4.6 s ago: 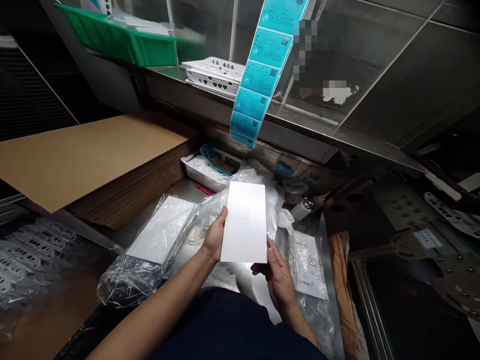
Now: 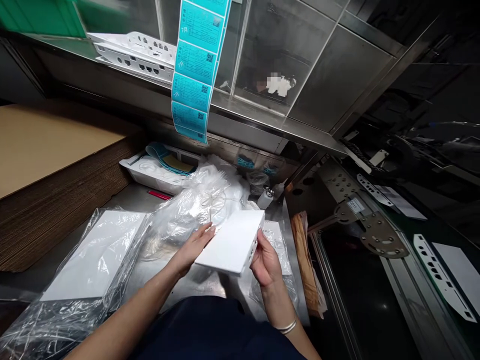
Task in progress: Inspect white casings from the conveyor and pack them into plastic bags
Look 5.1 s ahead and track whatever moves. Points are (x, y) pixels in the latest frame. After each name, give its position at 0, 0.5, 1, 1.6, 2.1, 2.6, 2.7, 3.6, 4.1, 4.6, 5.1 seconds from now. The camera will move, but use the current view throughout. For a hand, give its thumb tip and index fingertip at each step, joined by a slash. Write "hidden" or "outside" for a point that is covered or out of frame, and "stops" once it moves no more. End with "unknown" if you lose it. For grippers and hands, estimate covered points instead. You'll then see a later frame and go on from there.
white plastic casing: (231, 242) (227, 249) (226, 253) (194, 260) (175, 229) (187, 213) (188, 209) (184, 209) (118, 218) (89, 255) (16, 266)
right hand: (258, 229)/(251, 224) (234, 245)/(231, 236) (229, 246)/(229, 238) (268, 207)/(263, 209) (252, 204)/(252, 205) (273, 189)/(271, 189) (271, 191)/(270, 191) (206, 216)/(198, 215) (254, 197)/(254, 202) (197, 188)/(203, 183) (150, 254)/(138, 248)

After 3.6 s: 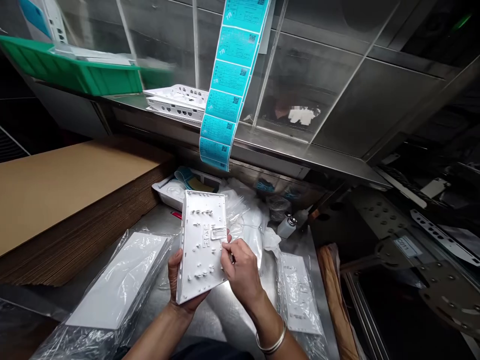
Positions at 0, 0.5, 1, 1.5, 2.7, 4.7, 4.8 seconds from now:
white plastic casing: (203, 244) (144, 248) (115, 286) (58, 293) (137, 257) (197, 270) (197, 265)
clear plastic bag: hidden hidden hidden (174, 259) (234, 248) (258, 281) (238, 287)
left hand: (181, 248)/(208, 226) (116, 256)/(144, 230) (83, 300)/(117, 263) outside/(65, 275) (130, 265)/(151, 241) (178, 272)/(209, 260) (182, 269)/(209, 252)
right hand: (225, 252)/(217, 249) (275, 226)/(275, 231) (217, 214)/(223, 208) (167, 284)/(157, 276) (282, 219)/(284, 217) (219, 265)/(226, 265) (231, 262)/(232, 263)

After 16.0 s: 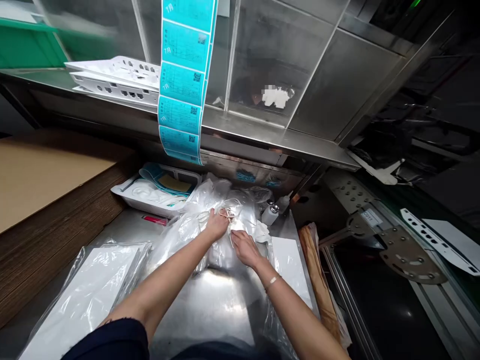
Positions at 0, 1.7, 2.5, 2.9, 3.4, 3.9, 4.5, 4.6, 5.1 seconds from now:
white plastic casing: hidden outside (198, 301) (207, 287) (221, 276) (237, 270) (223, 274) (227, 274) (231, 278)
right hand: (236, 243)/(228, 235) outside (239, 262)/(234, 259) (254, 255)/(248, 258) (235, 272)/(222, 269) (248, 273)/(244, 259) (247, 273)/(234, 272) (250, 270)/(235, 272) (254, 271)/(245, 268)

